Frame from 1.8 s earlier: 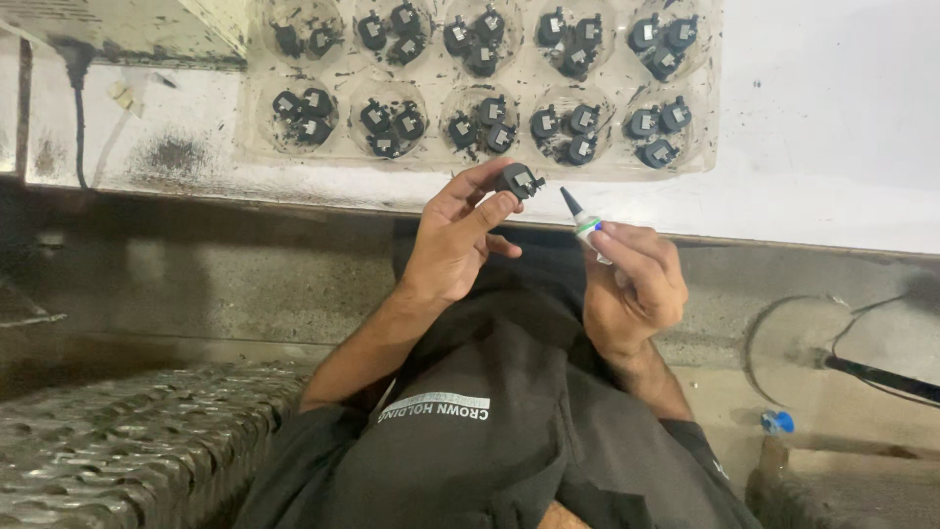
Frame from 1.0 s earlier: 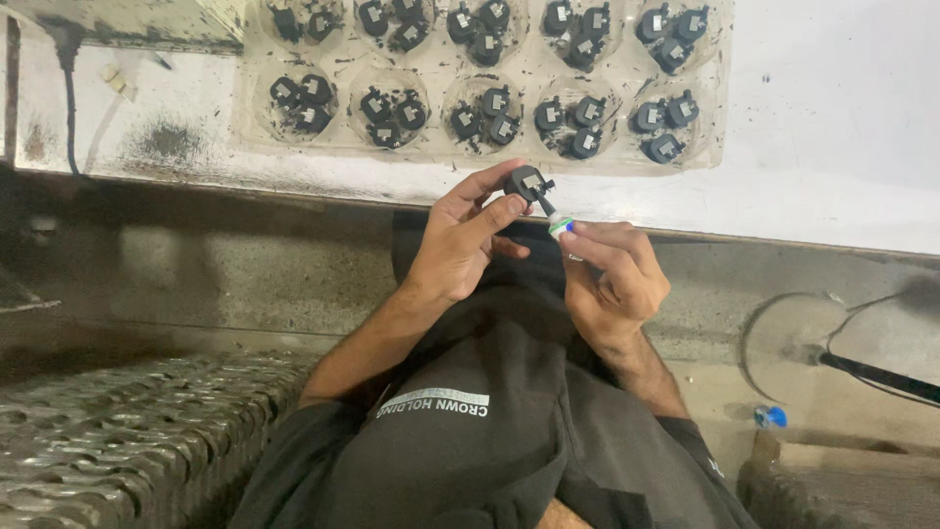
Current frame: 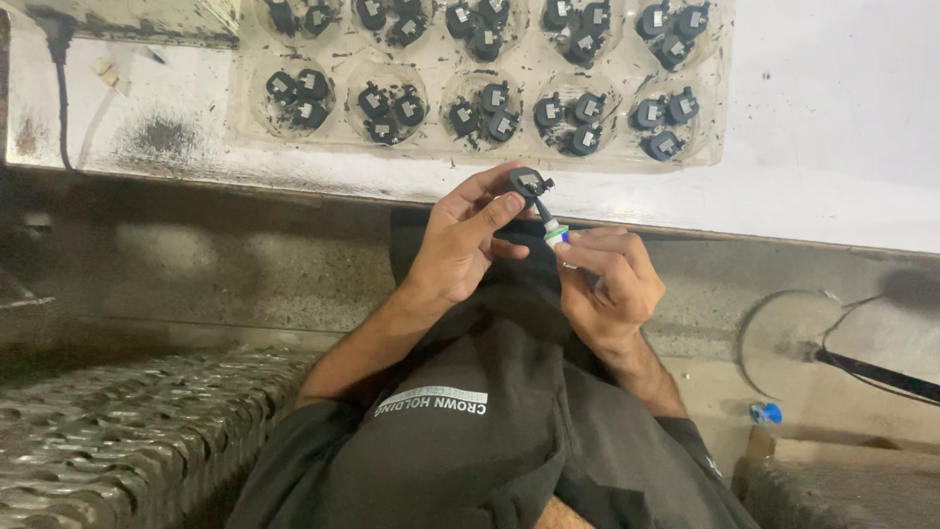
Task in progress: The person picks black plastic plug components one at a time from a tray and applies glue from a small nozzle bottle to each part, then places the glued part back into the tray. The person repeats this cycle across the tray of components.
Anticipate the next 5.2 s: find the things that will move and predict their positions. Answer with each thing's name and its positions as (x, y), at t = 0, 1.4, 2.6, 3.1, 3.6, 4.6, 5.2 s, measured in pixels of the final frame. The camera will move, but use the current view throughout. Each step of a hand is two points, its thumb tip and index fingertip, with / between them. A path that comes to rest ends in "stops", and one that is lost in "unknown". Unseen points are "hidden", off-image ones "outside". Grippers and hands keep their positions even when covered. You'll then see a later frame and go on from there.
small glue tube with black nozzle: (554, 232) (579, 223) (564, 222) (562, 222) (558, 225) (552, 213) (576, 217)
black plastic plug component: (526, 184) (521, 199) (523, 197) (521, 196) (519, 197) (370, 72) outside
left hand: (509, 201)/(517, 166) (509, 209)/(514, 194) (515, 211)/(517, 193) (513, 210)/(515, 194) (508, 207)/(514, 191) outside (285, 16)/(280, 5)
right hand: (558, 245)/(569, 248) (576, 232)/(597, 227) (572, 229)/(577, 226) (570, 229)/(576, 228) (567, 232)/(571, 231) (556, 222)/(566, 214) (577, 229)/(594, 219)

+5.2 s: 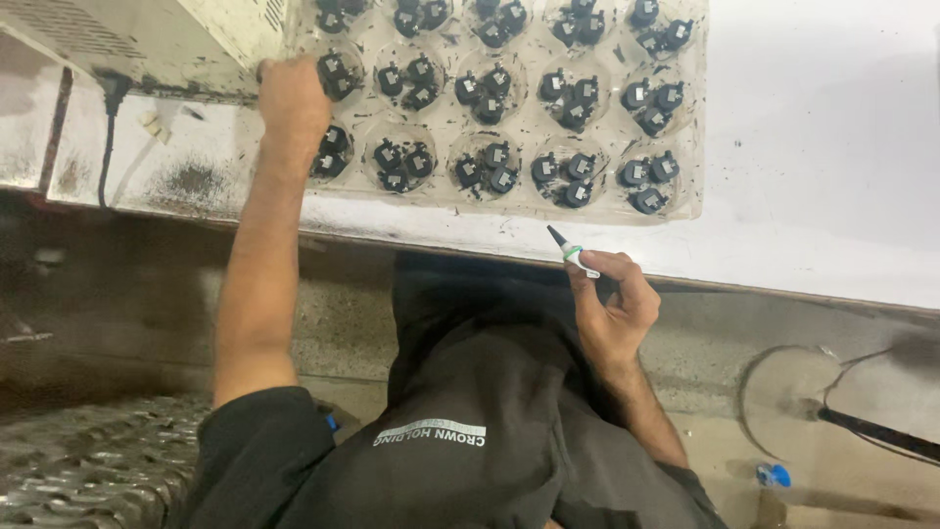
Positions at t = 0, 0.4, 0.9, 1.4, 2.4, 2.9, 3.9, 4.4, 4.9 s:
small glue tube with black nozzle: (573, 254) (595, 254) (590, 255) (604, 230) (537, 254) (537, 262) (556, 252) (546, 254) (546, 255)
black plastic plug component: hidden hidden (548, 303) (511, 218) (502, 215) (504, 220) (504, 233) stops
left hand: (320, 81)/(317, 72) (311, 82)/(304, 66) (555, 313)/(563, 269) (498, 240)/(501, 205) (495, 238)/(501, 199) (495, 239)/(503, 204) (493, 239)/(496, 235) (497, 244)/(502, 236) (500, 246)/(503, 239)
right hand: (574, 265)/(589, 256) (590, 269)/(606, 253) (584, 267)/(600, 260) (610, 244)/(627, 226) (539, 266)/(550, 263) (538, 273)/(550, 272) (555, 267)/(568, 262) (548, 265)/(557, 261) (548, 265)/(556, 263)

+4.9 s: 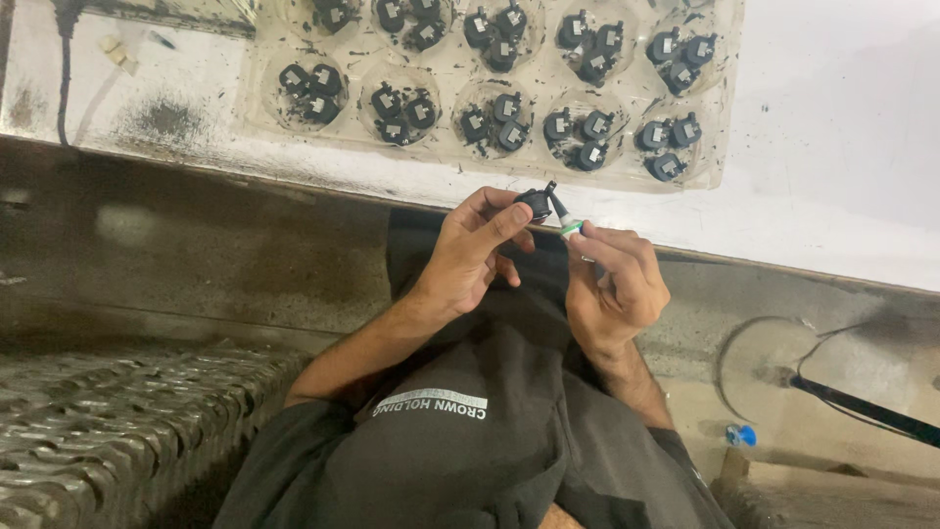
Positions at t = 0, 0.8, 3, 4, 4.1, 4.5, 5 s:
small glue tube with black nozzle: (570, 226) (566, 227) (643, 217) (613, 222) (602, 222) (611, 235) (580, 237)
black plastic plug component: (533, 206) (533, 203) hidden (294, 8) stops
black plastic plug component: (326, 78) (326, 78) (326, 78) (378, 107) (472, 168) (586, 284) (540, 180)
right hand: (571, 237)/(582, 236) (569, 239)/(581, 241) (641, 229)/(656, 225) (614, 238)/(630, 233) (603, 237)/(621, 232) (612, 249)/(627, 257) (580, 249)/(594, 256)

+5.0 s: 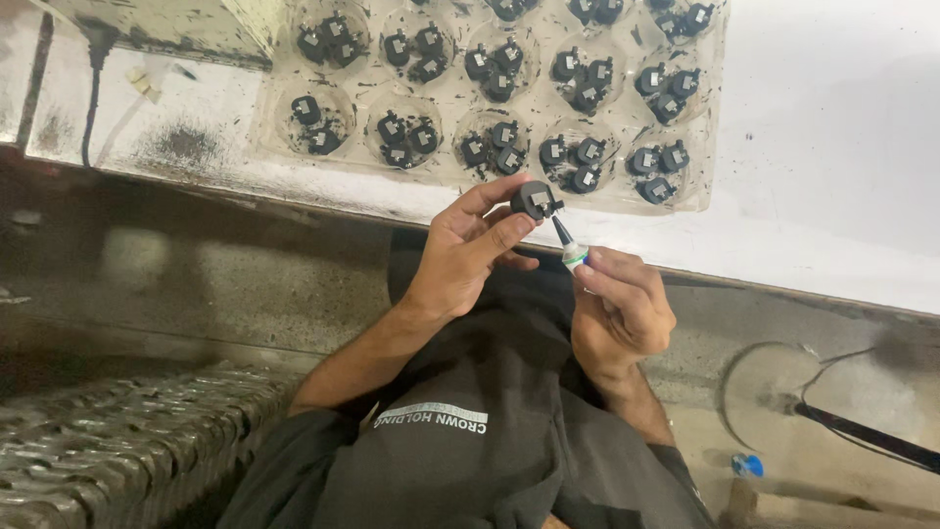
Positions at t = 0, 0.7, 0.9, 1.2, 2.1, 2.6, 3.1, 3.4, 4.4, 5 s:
small glue tube with black nozzle: (573, 253) (556, 249) (556, 254) (557, 255) (589, 252) (568, 253) (568, 255) (566, 254) (553, 260) (579, 249)
black plastic plug component: (535, 200) (525, 202) (526, 206) (526, 206) (535, 222) (536, 225) (536, 226) (536, 225) (515, 220) (319, 134)
left hand: (521, 225)/(526, 178) (517, 227)/(522, 183) (517, 228)/(521, 186) (517, 228)/(522, 189) (523, 233)/(520, 224) (523, 233)/(521, 225) (525, 234)/(522, 226) (524, 233)/(521, 227) (495, 218)/(496, 226) (337, 133)/(320, 119)
right hand: (573, 264)/(586, 269) (559, 263)/(569, 264) (557, 268)/(569, 270) (558, 271)/(570, 271) (585, 260)/(603, 248) (568, 258)/(578, 235) (569, 259)/(576, 237) (567, 255)/(575, 237) (557, 270)/(557, 243) (580, 257)/(585, 232)

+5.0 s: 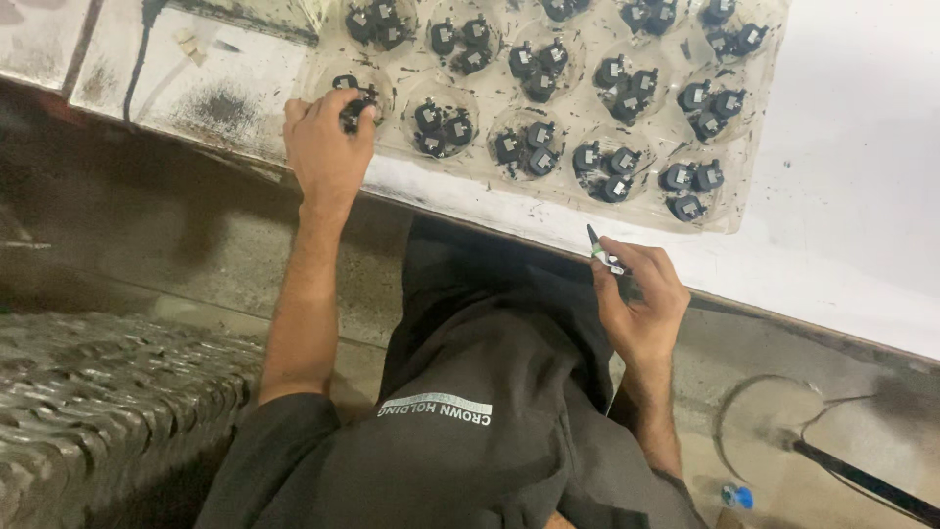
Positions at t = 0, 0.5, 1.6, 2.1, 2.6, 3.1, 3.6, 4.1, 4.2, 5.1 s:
small glue tube with black nozzle: (602, 254) (609, 261) (623, 253) (605, 265) (634, 272) (649, 266) (654, 255) (634, 255) (612, 243) (580, 240)
black plastic plug component: (354, 112) (375, 100) stops
black plastic plug component: (345, 87) (345, 87) (344, 100) (361, 104) (589, 288) (612, 287) (604, 242) (596, 192) (583, 172) (565, 174)
left hand: (372, 113)/(356, 96) (376, 114)/(371, 102) (345, 109)/(334, 95) (370, 118)/(351, 109) (593, 295)/(590, 282) (582, 294)/(594, 270) (566, 282)/(580, 264) (554, 211)/(569, 179) (549, 198)/(565, 165) (542, 199)/(558, 165)
right hand: (601, 263)/(610, 238) (607, 266)/(616, 243) (620, 265)/(634, 233) (603, 273)/(613, 248) (626, 281)/(652, 257) (642, 272)/(665, 246) (644, 270)/(675, 237) (628, 259)/(650, 234) (605, 247)/(624, 222) (580, 244)/(589, 222)

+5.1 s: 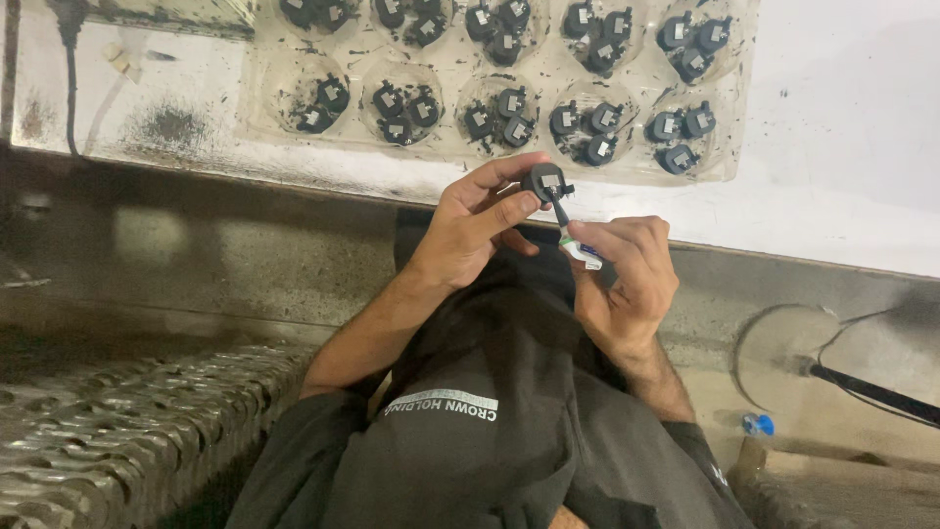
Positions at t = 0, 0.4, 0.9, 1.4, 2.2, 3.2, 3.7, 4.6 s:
small glue tube with black nozzle: (573, 244) (576, 250) (578, 247) (577, 248) (584, 234) (619, 241) (616, 267) (570, 248)
black plastic plug component: (546, 182) (548, 205) (546, 208) (547, 209) (317, 108) (302, 84) stops
black plastic plug component: (313, 118) (313, 118) (313, 118) (313, 118) (313, 118) (304, 125) (561, 311) (538, 194)
left hand: (527, 201)/(540, 158) (529, 207)/(543, 187) (524, 209)/(532, 203) (526, 210)/(534, 204) (339, 109)/(315, 94) (329, 130)/(295, 107) (577, 321)/(589, 286) (519, 215)/(531, 171)
right hand: (574, 245)/(580, 226) (582, 256)/(585, 231) (579, 247)/(586, 228) (579, 254)/(586, 231) (582, 243)/(586, 219) (617, 249)/(627, 225) (611, 273)/(629, 251) (569, 253)/(580, 239)

